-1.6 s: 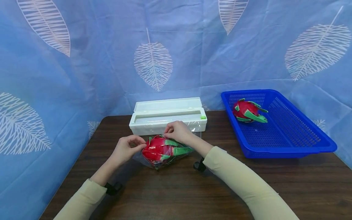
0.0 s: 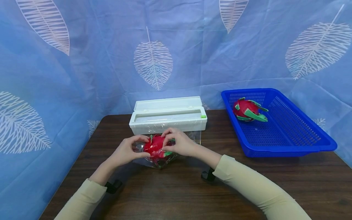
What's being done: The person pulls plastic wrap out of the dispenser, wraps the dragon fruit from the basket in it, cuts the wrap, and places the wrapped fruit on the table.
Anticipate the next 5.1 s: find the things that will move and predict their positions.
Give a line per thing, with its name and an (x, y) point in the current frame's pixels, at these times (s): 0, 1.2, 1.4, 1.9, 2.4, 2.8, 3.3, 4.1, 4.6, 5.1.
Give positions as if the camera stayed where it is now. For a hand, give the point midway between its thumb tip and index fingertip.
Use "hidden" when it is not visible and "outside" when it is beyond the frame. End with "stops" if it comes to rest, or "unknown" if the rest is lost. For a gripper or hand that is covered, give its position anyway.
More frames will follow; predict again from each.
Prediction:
red and green dragon fruit: (160, 149) (163, 143) (163, 143) (163, 142) (163, 142) (162, 142) (161, 141) (161, 140) stops
clear plastic wrap sheet: (160, 148) (162, 143) (163, 143) (162, 142) (163, 142) (162, 142) (161, 142) (161, 140) (161, 139) (162, 137)
left hand: (154, 148) (156, 132) (157, 128) (156, 128) (158, 128) (159, 128) (152, 125) (152, 134) (156, 128) (158, 125)
right hand: (167, 150) (170, 131) (170, 130) (173, 135) (170, 139) stops

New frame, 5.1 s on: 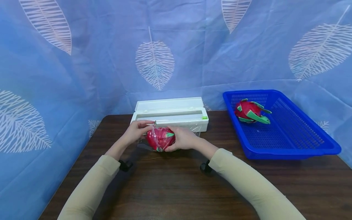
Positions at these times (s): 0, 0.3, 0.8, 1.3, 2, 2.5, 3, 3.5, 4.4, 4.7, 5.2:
left hand: (159, 125) (159, 124) (154, 119) (166, 136) (167, 136) (166, 135) (166, 134) (167, 134) (167, 132) (164, 131) (162, 129)
right hand: (169, 138) (168, 137) (169, 135) (170, 136) (181, 131) (176, 128) (173, 132) (174, 129) (175, 126) (176, 127) (185, 119)

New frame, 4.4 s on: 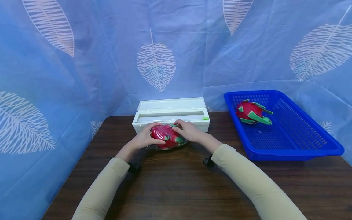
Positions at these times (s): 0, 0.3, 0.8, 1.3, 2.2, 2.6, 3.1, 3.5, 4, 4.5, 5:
clear plastic wrap sheet: (167, 136) (168, 136) (168, 135) (179, 135) stops
small green slide cutter: (206, 119) (206, 119) (206, 119) (206, 119) (206, 119) (206, 119) (207, 119) (205, 119) (203, 119) (199, 119) (192, 120)
left hand: (168, 133) (165, 132) (164, 130) (176, 113) (203, 114) (205, 115) (210, 119) (209, 119) (207, 119) (203, 120) (196, 120)
right hand: (177, 127) (178, 128) (187, 120) (206, 114) (208, 118) stops

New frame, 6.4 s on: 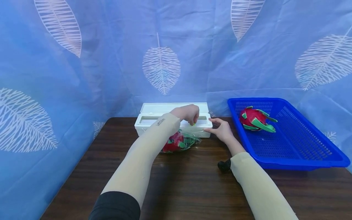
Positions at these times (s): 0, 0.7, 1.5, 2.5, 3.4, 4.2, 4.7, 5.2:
small green slide cutter: (194, 124) (176, 123) (161, 123) (140, 122) stops
left hand: (197, 125) (180, 123) (164, 124) (143, 124) (142, 128) (159, 127) (167, 130) (167, 127)
right hand: (211, 123) (211, 123) (211, 123) (210, 123) (209, 123) (203, 127) (192, 130) (184, 135)

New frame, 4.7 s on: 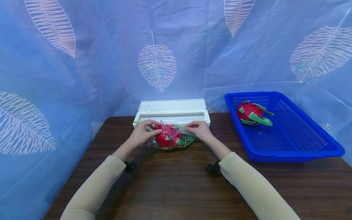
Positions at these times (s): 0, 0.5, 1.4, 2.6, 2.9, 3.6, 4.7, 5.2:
clear plastic wrap sheet: (171, 135) (169, 136) (170, 137) (171, 142) (171, 143) (171, 142) stops
left hand: (165, 128) (165, 125) (168, 133) (168, 136) (169, 137) (160, 141) (162, 146) (163, 146)
right hand: (190, 127) (182, 132) (180, 129) (181, 124) (190, 133) (190, 140) stops

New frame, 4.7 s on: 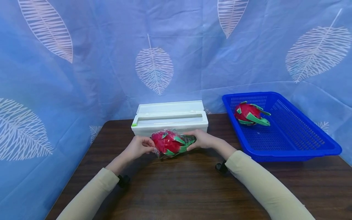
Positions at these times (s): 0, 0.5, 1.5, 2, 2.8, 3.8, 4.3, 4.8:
red and green dragon fruit: (169, 143) (170, 142) (170, 143) (170, 147) (169, 148) (171, 147) (171, 148) (155, 146)
clear plastic wrap sheet: (169, 143) (170, 142) (170, 143) (170, 147) (169, 148) (171, 147) (171, 148) (155, 146)
left hand: (160, 149) (162, 148) (169, 141) (169, 142) (168, 145) (174, 147) (173, 147) (156, 145)
right hand: (188, 142) (188, 142) (200, 137) (199, 140) (181, 144) (182, 143) (190, 138) (189, 134)

